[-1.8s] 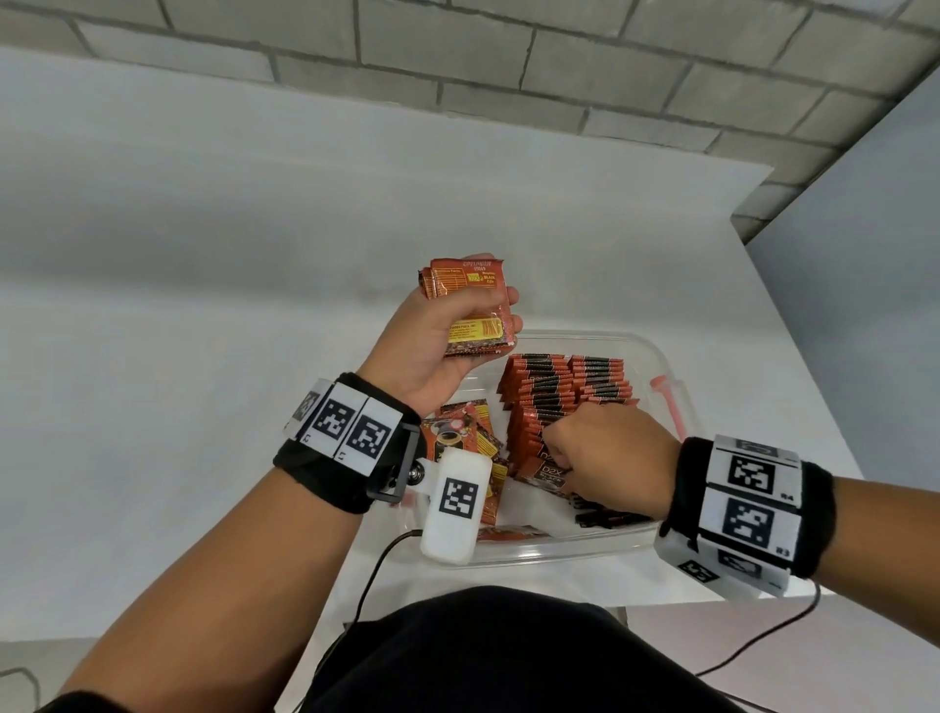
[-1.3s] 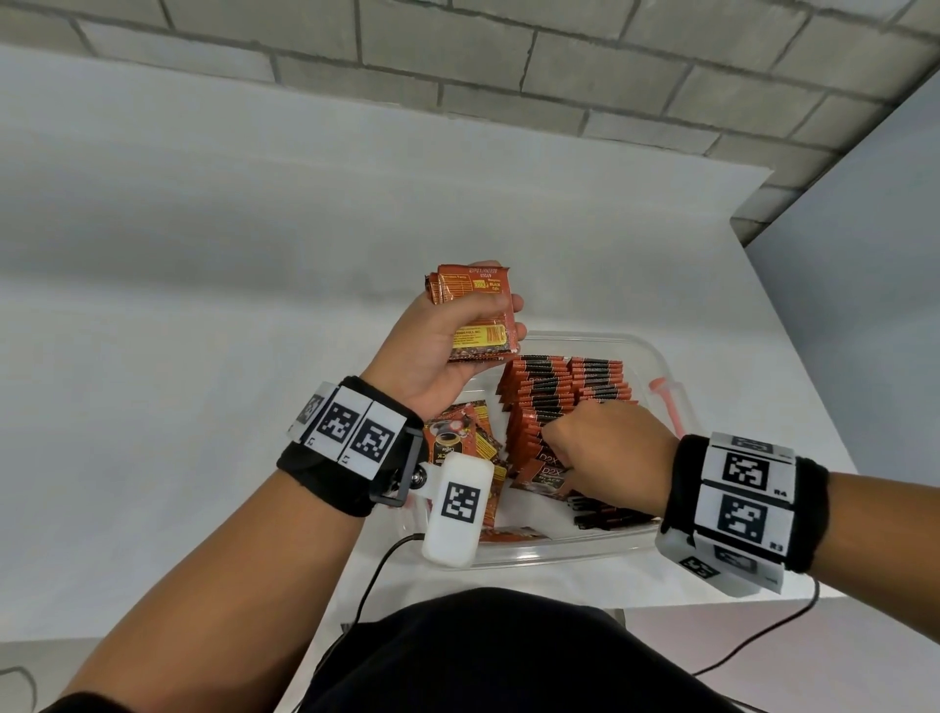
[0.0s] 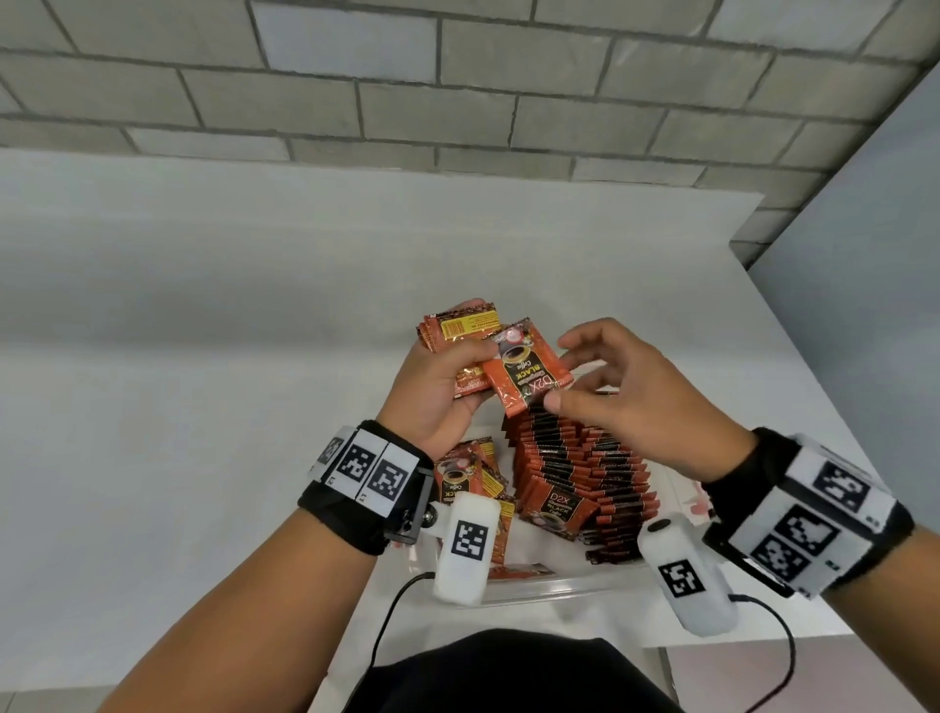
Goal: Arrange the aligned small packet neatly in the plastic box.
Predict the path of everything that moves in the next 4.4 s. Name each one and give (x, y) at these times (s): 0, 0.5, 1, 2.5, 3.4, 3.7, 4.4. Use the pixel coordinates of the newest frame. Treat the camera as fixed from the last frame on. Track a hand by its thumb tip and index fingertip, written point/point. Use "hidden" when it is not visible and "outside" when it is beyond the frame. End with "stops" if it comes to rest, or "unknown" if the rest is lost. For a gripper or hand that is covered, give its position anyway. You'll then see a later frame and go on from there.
stack of orange coffee packets: (460, 341) (466, 348) (448, 354) (453, 365) (463, 373) (473, 376) (486, 384)
orange coffee packet: (524, 365) (540, 355) (559, 515) hidden hidden hidden hidden
left hand: (499, 346)/(499, 307) (516, 365)/(507, 313) (474, 329)/(468, 320) (482, 343)/(481, 340) (479, 350)/(489, 350) (486, 354)/(497, 355) (499, 362)/(509, 363)
right hand: (541, 400)/(550, 353) (562, 362)/(555, 352) (571, 509)/(569, 505) (561, 480)/(552, 490) (559, 499)/(562, 485) (557, 505)/(575, 490) (548, 505)/(578, 480)

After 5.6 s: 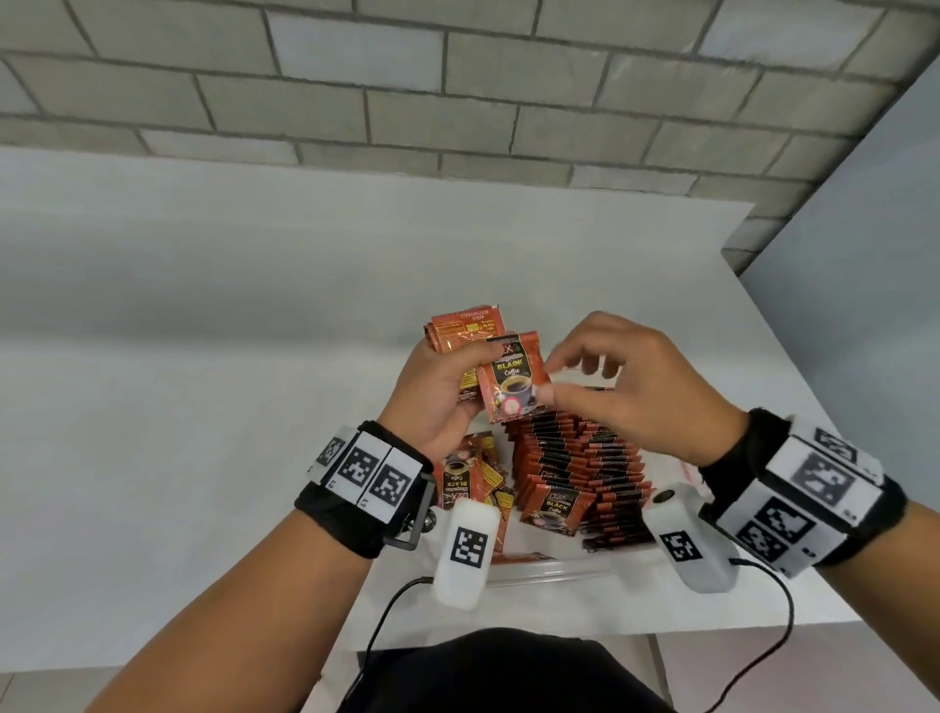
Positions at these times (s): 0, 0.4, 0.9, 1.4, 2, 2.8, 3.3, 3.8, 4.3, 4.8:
stack of orange coffee packets: (464, 341) (474, 355) (429, 348) (422, 349) (430, 350) (469, 367) (476, 375) (462, 346) (472, 346) (450, 342)
orange coffee packet: (514, 376) (549, 419) (546, 509) (534, 507) (539, 509) hidden hidden hidden hidden hidden
orange coffee packet: hidden hidden hidden hidden hidden (474, 367) (504, 374) (527, 337) (532, 338) (553, 476)
left hand: (504, 350)/(508, 329) (511, 332)/(509, 332) (456, 320)/(458, 324) (449, 323)/(453, 325) (455, 324)/(460, 326) (485, 351)/(494, 344) (521, 367)/(526, 351) (502, 354)/(508, 334) (521, 346)/(525, 325) (482, 323)/(481, 315)
right hand: (539, 389)/(542, 371) (553, 402)/(537, 350) (573, 483)/(566, 491) (553, 477)/(557, 491) (562, 481)/(563, 480) (562, 516)/(584, 483) (540, 354)/(538, 341) (541, 387)/(539, 375) (556, 328)/(523, 302) (567, 470)/(575, 462)

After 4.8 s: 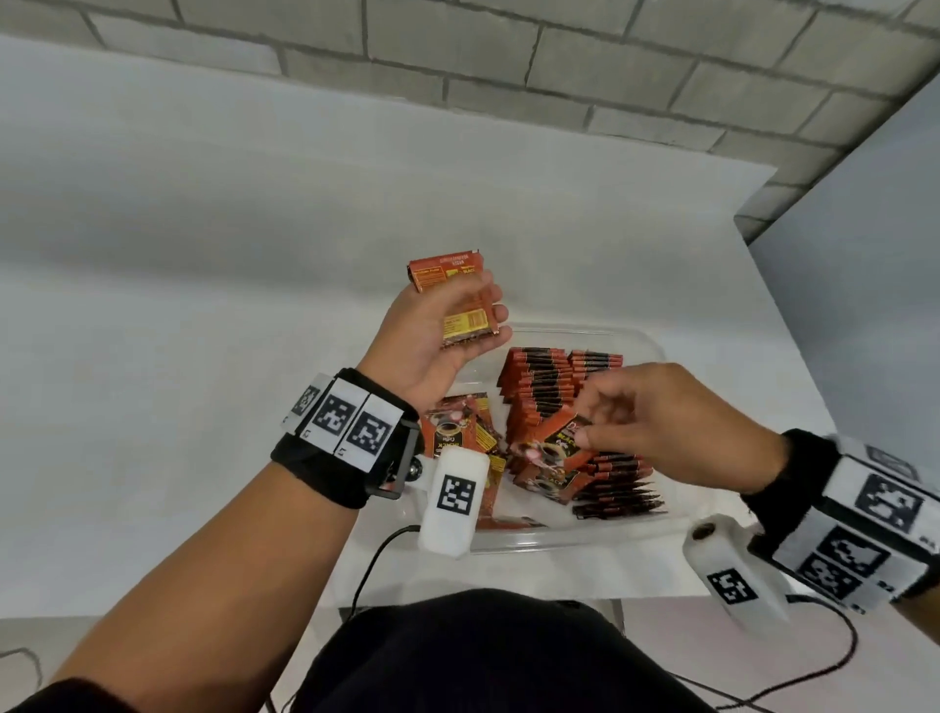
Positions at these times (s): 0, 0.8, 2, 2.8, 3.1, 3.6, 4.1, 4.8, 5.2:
stack of orange coffee packets: (454, 295) (462, 306) (492, 328) (497, 331) (470, 313) (491, 310) (490, 311) (455, 297) (455, 297)
orange coffee packet: (555, 445) (537, 475) hidden hidden hidden hidden hidden hidden hidden
orange coffee packet: hidden hidden (496, 329) (541, 337) (523, 305) (549, 326) (552, 307) (556, 491) (538, 486)
left hand: (490, 276)/(491, 267) (498, 287)/(499, 277) (509, 311)/(516, 312) (544, 311)/(556, 314) (505, 282)/(522, 283) (535, 322)/(544, 295) (530, 322)/(539, 293) (474, 270)/(481, 271) (475, 270)/(481, 272)
right hand: (570, 440)/(581, 433) (568, 470)/(569, 475) (557, 478)/(596, 458) (559, 322)/(570, 309) (540, 362)/(547, 346) (563, 318)/(565, 288) (574, 300)/(565, 278) (561, 487)/(563, 482) (564, 471)/(573, 480)

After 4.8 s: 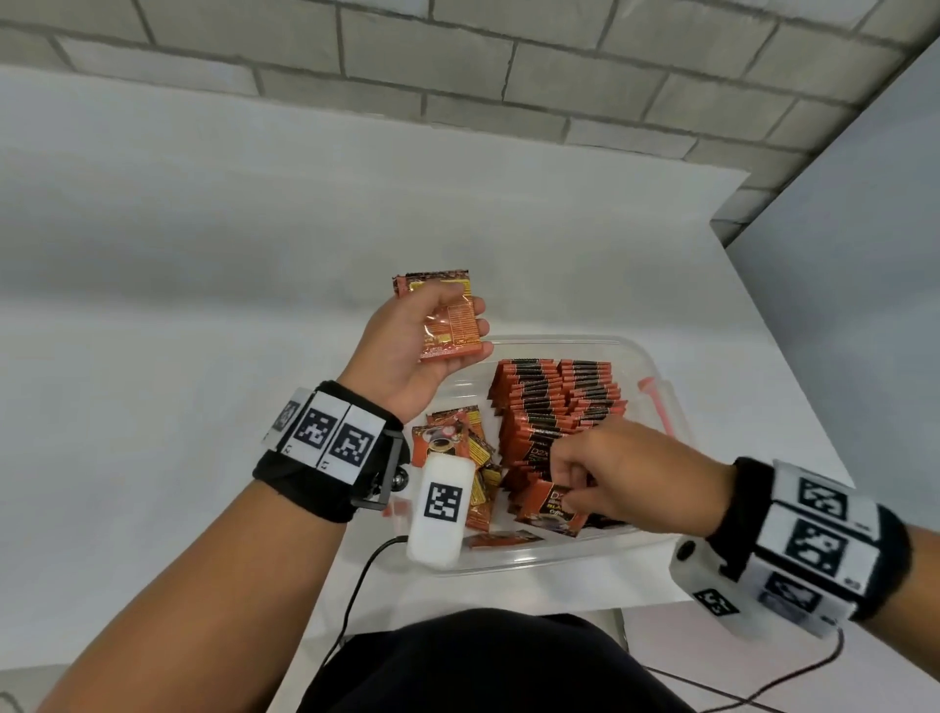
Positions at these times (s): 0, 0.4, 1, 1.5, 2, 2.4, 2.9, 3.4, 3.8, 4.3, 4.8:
stack of orange coffee packets: (442, 313) (442, 314) (444, 311) (445, 312) (483, 337) (489, 347) (472, 336) (460, 337) (479, 343) (477, 344) (486, 349)
orange coffee packet: (552, 504) (534, 499) (528, 488) hidden hidden hidden hidden hidden hidden hidden hidden
orange coffee packet: hidden hidden hidden hidden (496, 344) (541, 309) (527, 339) (555, 459) (552, 502) (547, 514) hidden
left hand: (461, 286)/(467, 287) (462, 286)/(468, 288) (465, 285)/(473, 287) (467, 286)/(475, 287) (506, 323)/(516, 319) (504, 281)/(529, 312) (517, 355)/(530, 322) (482, 311)/(490, 314) (509, 321)/(512, 323) (500, 316)/(507, 320) (501, 328)/(505, 326)
right hand: (556, 499)/(559, 494) (558, 482)/(568, 491) (566, 477)/(559, 487) (549, 488)/(566, 474) (568, 373)/(573, 366) (557, 319)/(582, 314) (531, 361)/(523, 332) (571, 447)/(564, 437) (578, 491)/(581, 486) (582, 495)/(586, 501) (556, 479)/(564, 453)

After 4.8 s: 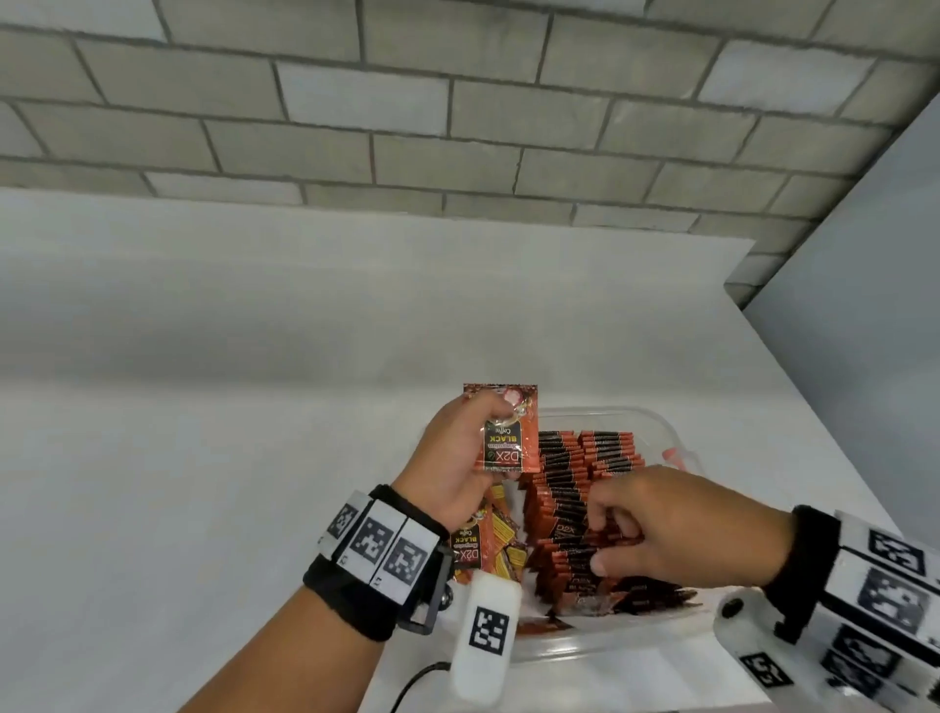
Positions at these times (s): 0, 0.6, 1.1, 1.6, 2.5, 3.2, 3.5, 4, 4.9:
stack of orange coffee packets: (504, 426) (573, 452) (597, 583) hidden hidden hidden hidden hidden hidden
bunch of loose orange and yellow packets: (489, 541) (489, 541) (489, 541) (489, 541) (489, 541) (489, 541) (489, 541) (489, 541) (457, 560)
left hand: (518, 405)/(521, 404) (564, 451)/(558, 444) (546, 470)/(539, 500) (552, 500)/(521, 541) (558, 500)/(527, 535) (546, 457)/(565, 520) (546, 455)/(569, 495) (534, 429)/(568, 472) (427, 462)/(421, 451)
right hand: (580, 559)/(588, 531) (586, 432)/(584, 429) (595, 552)/(569, 546) (605, 593)/(605, 610) (604, 608)/(596, 604) (575, 554)/(569, 490) (573, 562)/(560, 488) (549, 506)/(551, 476) (470, 526)/(470, 514)

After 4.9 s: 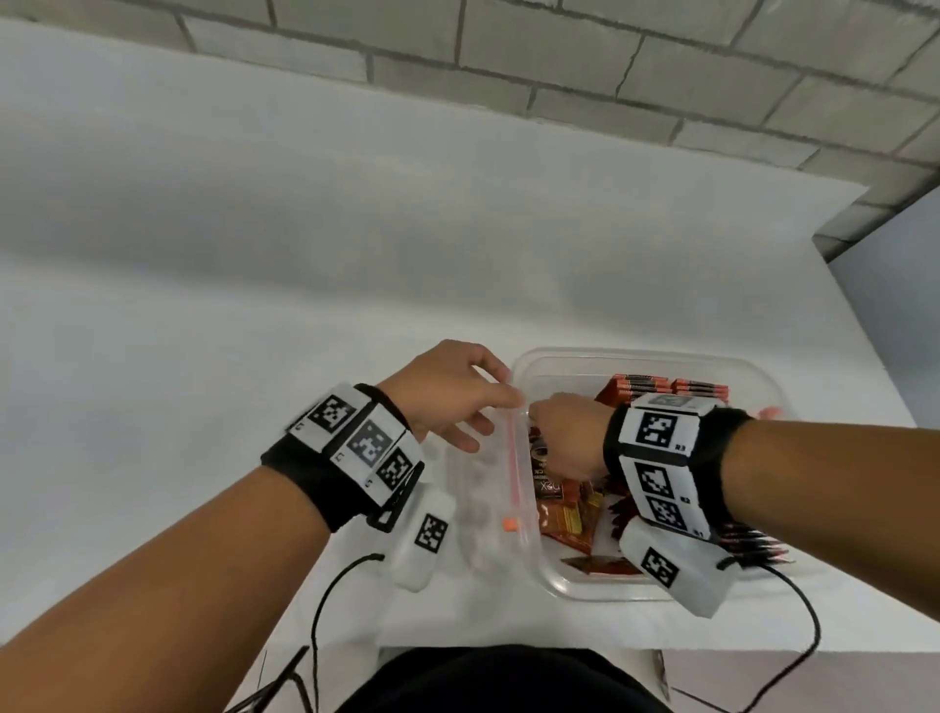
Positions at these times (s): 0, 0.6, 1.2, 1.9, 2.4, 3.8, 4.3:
bunch of loose orange and yellow packets: (564, 500) (572, 532) (583, 536) (591, 531) (634, 469) (788, 337) (770, 331)
left hand: (526, 396)/(513, 383) (523, 397)/(514, 390) (523, 393)/(512, 389) (526, 394)/(512, 388) (510, 292)/(503, 303) (697, 374)/(707, 301) (715, 349)/(720, 306)
right hand: (552, 463)/(546, 451) (555, 536)/(539, 489) (585, 575)/(533, 510) (573, 534)/(530, 482) (608, 458)/(598, 438) (803, 328)/(763, 314) (728, 351)/(717, 326)

